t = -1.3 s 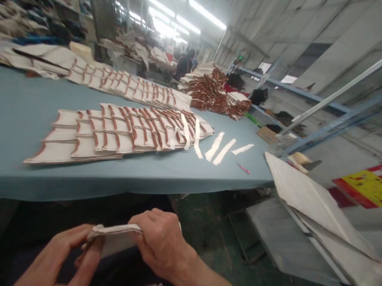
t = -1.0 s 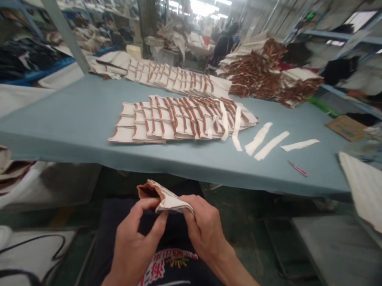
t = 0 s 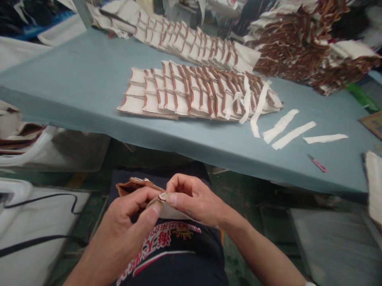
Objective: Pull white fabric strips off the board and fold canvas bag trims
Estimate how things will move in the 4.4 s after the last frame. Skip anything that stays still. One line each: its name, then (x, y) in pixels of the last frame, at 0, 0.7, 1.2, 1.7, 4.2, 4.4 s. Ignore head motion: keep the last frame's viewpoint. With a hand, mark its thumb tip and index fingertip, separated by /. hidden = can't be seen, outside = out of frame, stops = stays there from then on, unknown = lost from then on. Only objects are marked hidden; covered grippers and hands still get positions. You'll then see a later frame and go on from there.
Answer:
white canvas bag with brown lining: (158, 200) (152, 192) (146, 197) (142, 197) (212, 202) hidden
left hand: (160, 202)/(170, 207) (160, 193)/(162, 206) (154, 207)/(158, 210) (148, 204)/(153, 216) unknown
right hand: (158, 200)/(172, 198) (159, 197)/(164, 197) (157, 212)/(152, 205) (154, 212)/(143, 197) (174, 199)/(169, 193) unknown

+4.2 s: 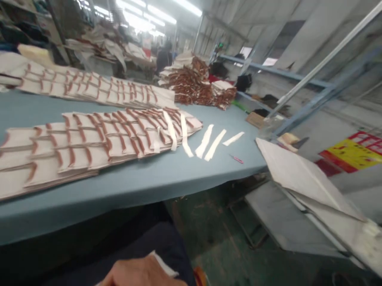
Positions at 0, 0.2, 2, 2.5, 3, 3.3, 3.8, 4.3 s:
white canvas bag with brown lining: (162, 266) hidden (95, 259) (87, 279) outside outside outside outside
white fabric strip: (156, 139) (156, 139) (118, 210) outside outside outside outside outside

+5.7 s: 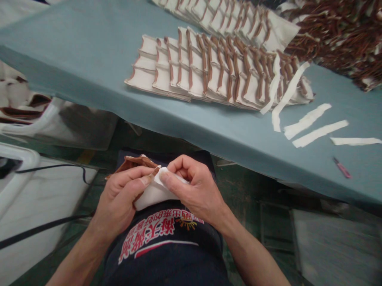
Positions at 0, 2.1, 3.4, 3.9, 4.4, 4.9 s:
white canvas bag with brown lining: (148, 184) (140, 181) (143, 197) (138, 194) (142, 193) (152, 201)
white fabric strip: (164, 178) (159, 188) (158, 233) (150, 221) (154, 217) (156, 214)
left hand: (153, 178)/(157, 180) (149, 187)/(153, 192) (133, 196)/(147, 207) (134, 190)/(135, 205) (143, 186)/(133, 204) (146, 181)/(134, 199)
right hand: (157, 175)/(166, 181) (156, 181)/(163, 186) (133, 212)/(168, 194) (125, 202)/(158, 195) (125, 207)/(163, 192) (145, 193)/(166, 187)

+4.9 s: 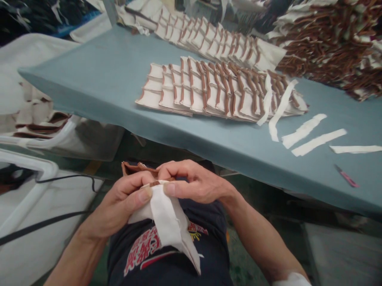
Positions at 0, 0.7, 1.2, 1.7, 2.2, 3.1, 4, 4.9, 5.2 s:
white canvas bag with brown lining: (161, 205) (166, 208) (167, 207) (165, 210) (166, 212) (171, 211) (163, 209) (173, 215) (180, 217)
white fabric strip: (165, 216) (167, 226) (167, 224) (158, 229) (162, 236) (173, 247) (181, 241) (174, 247) (181, 247)
left hand: (156, 187)/(144, 204) (149, 194)/(152, 199) (147, 195)/(157, 194) (128, 200)/(154, 199) (127, 197)/(148, 188) (158, 211)/(151, 227) (150, 205)/(152, 220) (159, 207)/(159, 221) (167, 212)/(170, 224)
right hand: (156, 197)/(173, 192) (166, 197)/(172, 198) (152, 210)/(164, 196) (150, 198)/(166, 202) (172, 198)/(166, 206) (173, 213)/(175, 216) (174, 203)/(183, 215) (169, 214)/(171, 213) (180, 215)/(181, 217)

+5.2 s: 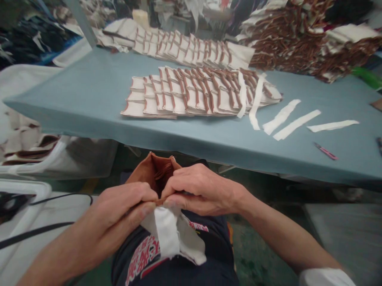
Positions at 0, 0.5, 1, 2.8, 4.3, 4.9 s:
white canvas bag with brown lining: (166, 207) (170, 210) (176, 205) (152, 210) (157, 199) (155, 204)
white fabric strip: (167, 232) (168, 235) (162, 220) (115, 228) hidden hidden
left hand: (153, 204)/(156, 214) (148, 205)/(143, 222) (163, 187)/(150, 210) (111, 173)/(107, 200) (152, 176)/(156, 193) (154, 188)/(146, 200)
right hand: (164, 204)/(167, 208) (157, 204)/(166, 208) (157, 195)/(174, 193) (177, 183)/(178, 184) (149, 193)/(167, 180) (151, 189)/(161, 186)

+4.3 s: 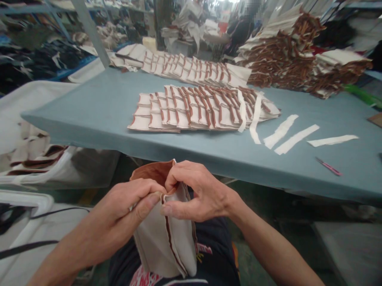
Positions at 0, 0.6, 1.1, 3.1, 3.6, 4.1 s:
white canvas bag with brown lining: (164, 218) (162, 224) (161, 224) (163, 208) (161, 216) (155, 222)
left hand: (159, 194)/(163, 212) (160, 206)/(152, 218) (155, 204)/(160, 208) (152, 226)/(156, 197) (143, 208)/(149, 212) (151, 213)/(154, 225)
right hand: (156, 212)/(173, 197) (158, 208)/(168, 205) (158, 198)/(164, 201) (146, 202)/(167, 202) (156, 212)/(162, 221) (157, 213)/(160, 220)

